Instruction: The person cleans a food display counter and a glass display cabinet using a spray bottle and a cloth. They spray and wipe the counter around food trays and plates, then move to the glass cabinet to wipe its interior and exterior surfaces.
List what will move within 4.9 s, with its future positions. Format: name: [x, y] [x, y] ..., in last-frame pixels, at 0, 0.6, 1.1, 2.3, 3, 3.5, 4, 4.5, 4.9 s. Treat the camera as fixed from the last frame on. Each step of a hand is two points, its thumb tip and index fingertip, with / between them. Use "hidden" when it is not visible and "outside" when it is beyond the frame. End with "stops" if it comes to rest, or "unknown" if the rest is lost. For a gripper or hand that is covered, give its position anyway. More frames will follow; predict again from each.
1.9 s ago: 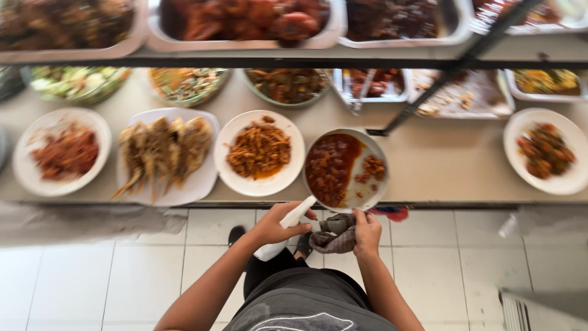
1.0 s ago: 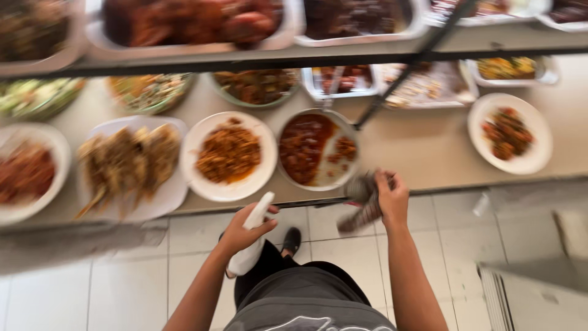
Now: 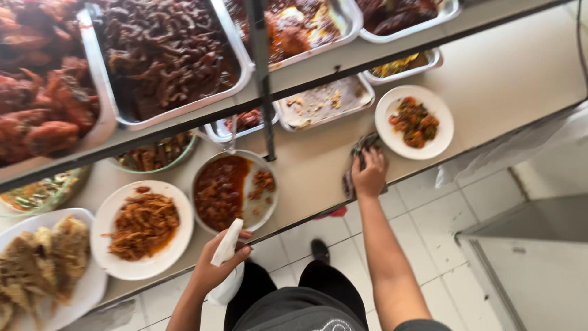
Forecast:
white spray bottle: [227, 267] [300, 263] [304, 268] [306, 272] [305, 264] [310, 258] [316, 241] [277, 261] [258, 268]
gray cleaning cloth: [362, 164] [393, 169] [351, 210] [324, 217] [376, 156] [422, 125] [388, 155] [343, 108] [340, 101]
white plate of orange and green stir-fry: [414, 122] [410, 120] [351, 153] [316, 162] stops
left hand: [249, 248]/[248, 234] [321, 242]/[315, 229] [324, 247]/[317, 235] [326, 242]/[318, 232] [325, 238]/[318, 228] [329, 235]/[322, 223] [337, 225]/[332, 212] [298, 241]/[293, 226] [278, 248]/[274, 231]
right hand: [357, 157]/[364, 150] [408, 146]/[396, 147] [361, 183]/[357, 182] [321, 185]/[315, 191] [372, 141]/[373, 129] [403, 119]/[416, 104] [390, 137]/[389, 136] [332, 81]/[341, 51] [339, 67]/[340, 59]

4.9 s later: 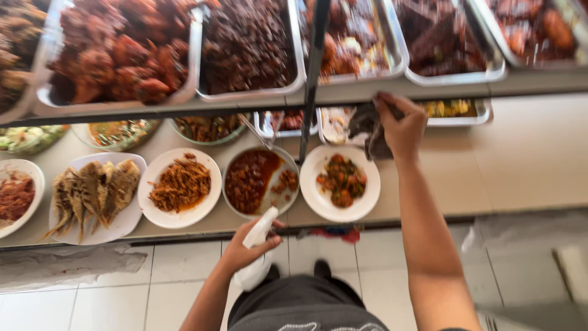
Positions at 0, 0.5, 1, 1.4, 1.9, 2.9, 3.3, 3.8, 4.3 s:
white spray bottle: [256, 253] [276, 249] [283, 259] [282, 260] [285, 255] [247, 264] [235, 253] [205, 241] [192, 237]
gray cleaning cloth: [371, 129] [415, 284] [372, 256] [373, 255] [424, 122] [342, 113] outside outside outside
left hand: [279, 241]/[280, 226] [302, 251]/[307, 237] [309, 258]/[313, 244] [308, 259]/[311, 244] [313, 253]/[316, 237] [268, 245]/[268, 229] [254, 236]/[254, 219] [216, 232]/[221, 220] [203, 232]/[211, 220]
right hand: [378, 99]/[381, 93] [408, 252]/[406, 250] [368, 236]/[369, 224] [370, 236]/[373, 232] [422, 125]/[437, 106] [345, 110]/[347, 97] outside outside outside

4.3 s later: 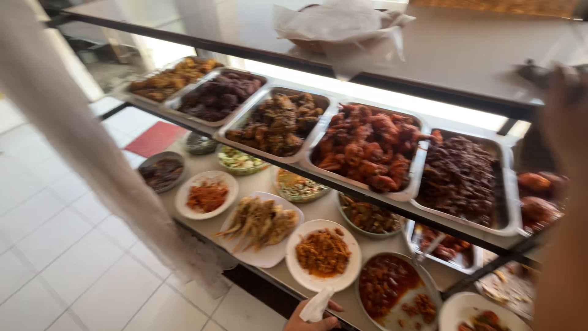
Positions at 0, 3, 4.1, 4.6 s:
white spray bottle: [316, 308] outside outside outside
gray cleaning cloth: [542, 92] hidden outside outside
left hand: [331, 311]/[336, 303] outside outside outside

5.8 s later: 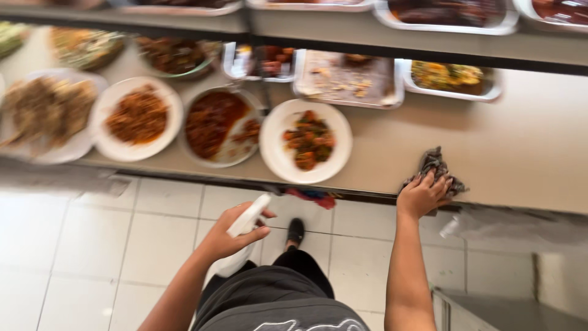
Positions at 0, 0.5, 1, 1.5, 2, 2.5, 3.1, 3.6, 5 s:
white spray bottle: [241, 237] [114, 315] outside outside outside outside [132, 281] [264, 261] [415, 251]
gray cleaning cloth: [435, 175] [305, 202] [134, 228] outside outside [3, 209] [205, 198] [391, 199] [485, 260]
sheer white curtain: [55, 177] [55, 177] [55, 177] [55, 177] outside outside outside [148, 99] hidden
left hand: [267, 232]/[269, 216] [139, 296]/[143, 278] outside/[43, 321] outside outside outside/[2, 307] [151, 263]/[159, 247] [288, 252]/[293, 239] [448, 263]/[452, 254]
right hand: [420, 173]/[434, 169] [293, 195]/[303, 190] [107, 212]/[121, 207] outside outside outside [211, 166]/[212, 170] [425, 170]/[406, 175] [511, 238]/[502, 238]

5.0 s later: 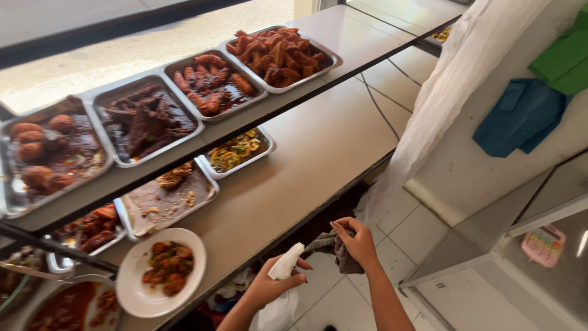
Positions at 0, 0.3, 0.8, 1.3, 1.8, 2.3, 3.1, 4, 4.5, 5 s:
white spray bottle: [281, 291] [331, 262] [364, 207] [375, 164] [378, 166] [387, 172] [302, 304] outside outside outside
gray cleaning cloth: [338, 250] [386, 225] [408, 150] [414, 93] [401, 78] [397, 132] [326, 240] [131, 268] outside outside
sheer white curtain: [446, 97] [446, 97] [446, 97] [463, 53] [442, 70] [441, 70] [422, 122] [122, 211] outside outside
left hand: [303, 278]/[306, 269] [350, 246]/[350, 238] [381, 194]/[381, 188] [389, 152]/[388, 146] [384, 149]/[376, 139] [393, 165]/[388, 144] [304, 300]/[294, 280] outside outside outside
right hand: [333, 224]/[334, 228] [386, 200]/[385, 198] [405, 128]/[419, 105] [414, 74]/[430, 57] [410, 57]/[412, 57] [386, 106]/[377, 110] [294, 220]/[287, 228] [103, 236]/[118, 169] outside outside

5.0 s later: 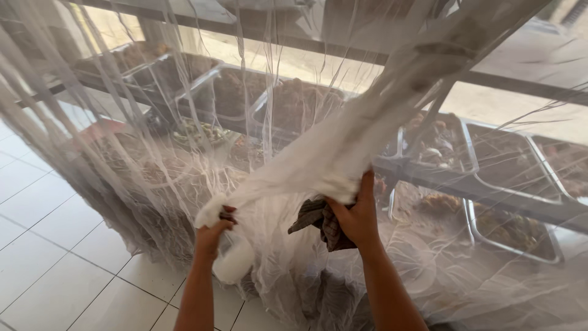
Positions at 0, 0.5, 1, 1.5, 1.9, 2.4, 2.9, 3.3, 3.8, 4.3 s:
white spray bottle: [227, 246] [271, 279] [268, 311] outside outside outside outside outside outside outside
gray cleaning cloth: [323, 222] [351, 267] [358, 317] outside outside outside outside outside outside hidden
sheer white curtain: [432, 175] [504, 241] outside outside hidden hidden hidden hidden hidden hidden
left hand: [228, 222]/[229, 208] [278, 261]/[288, 238] [278, 297]/[287, 281] outside outside outside outside outside outside unknown
right hand: [329, 191]/[356, 158] [359, 234]/[382, 212] [359, 274]/[395, 249] outside outside outside outside outside outside unknown

